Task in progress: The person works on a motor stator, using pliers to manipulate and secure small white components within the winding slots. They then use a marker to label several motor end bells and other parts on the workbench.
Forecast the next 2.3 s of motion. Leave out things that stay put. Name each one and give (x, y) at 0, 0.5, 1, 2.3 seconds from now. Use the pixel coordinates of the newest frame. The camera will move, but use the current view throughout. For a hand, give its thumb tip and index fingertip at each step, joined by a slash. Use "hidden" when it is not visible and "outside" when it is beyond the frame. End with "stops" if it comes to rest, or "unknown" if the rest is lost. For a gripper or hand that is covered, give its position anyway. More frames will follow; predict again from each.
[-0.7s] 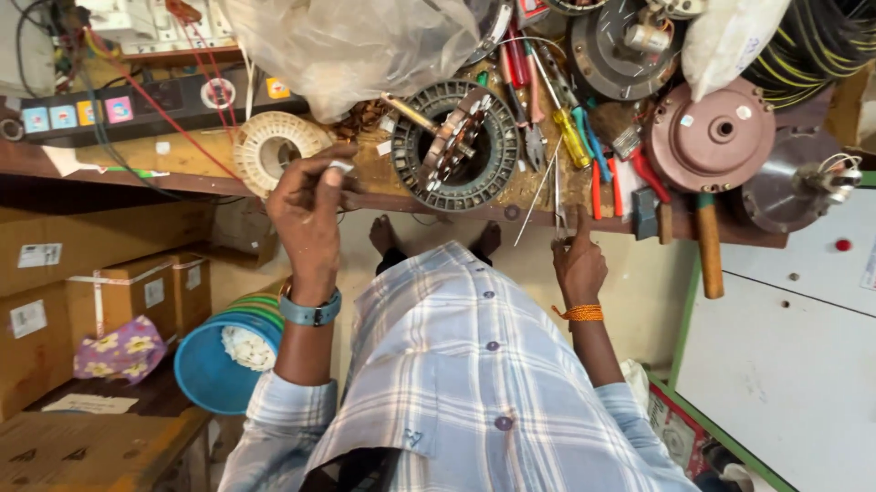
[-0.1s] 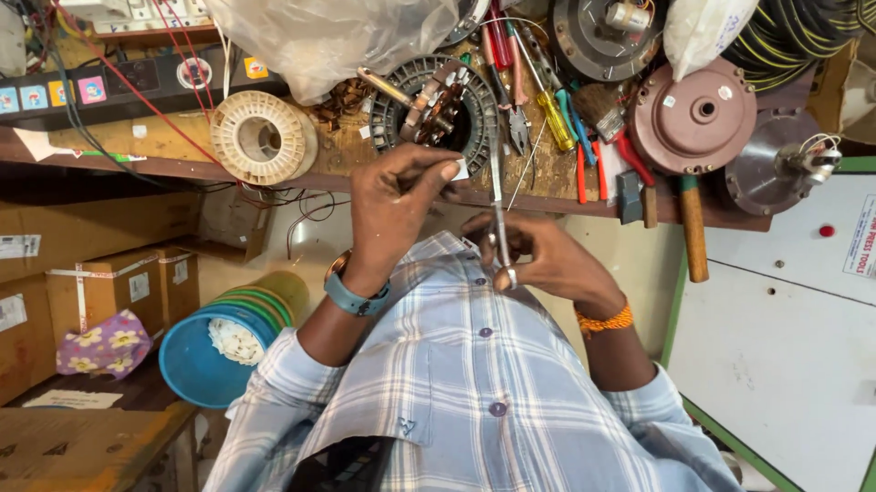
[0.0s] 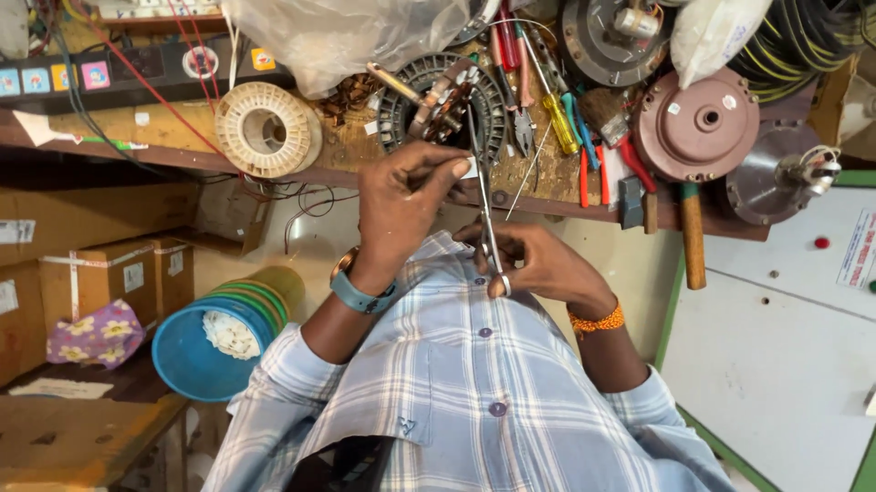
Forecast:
metal scissors: (486, 208) (480, 210) (494, 215) (537, 141)
small white insulation paper piece: (469, 168) (462, 169) (473, 178) (450, 203)
left hand: (461, 164)/(465, 154) (455, 162)/(452, 155) (470, 167)/(471, 170) (446, 202)/(442, 204)
right hand: (480, 303)/(459, 241) (479, 302)/(459, 249) (493, 296)/(484, 267) (459, 202)/(459, 184)

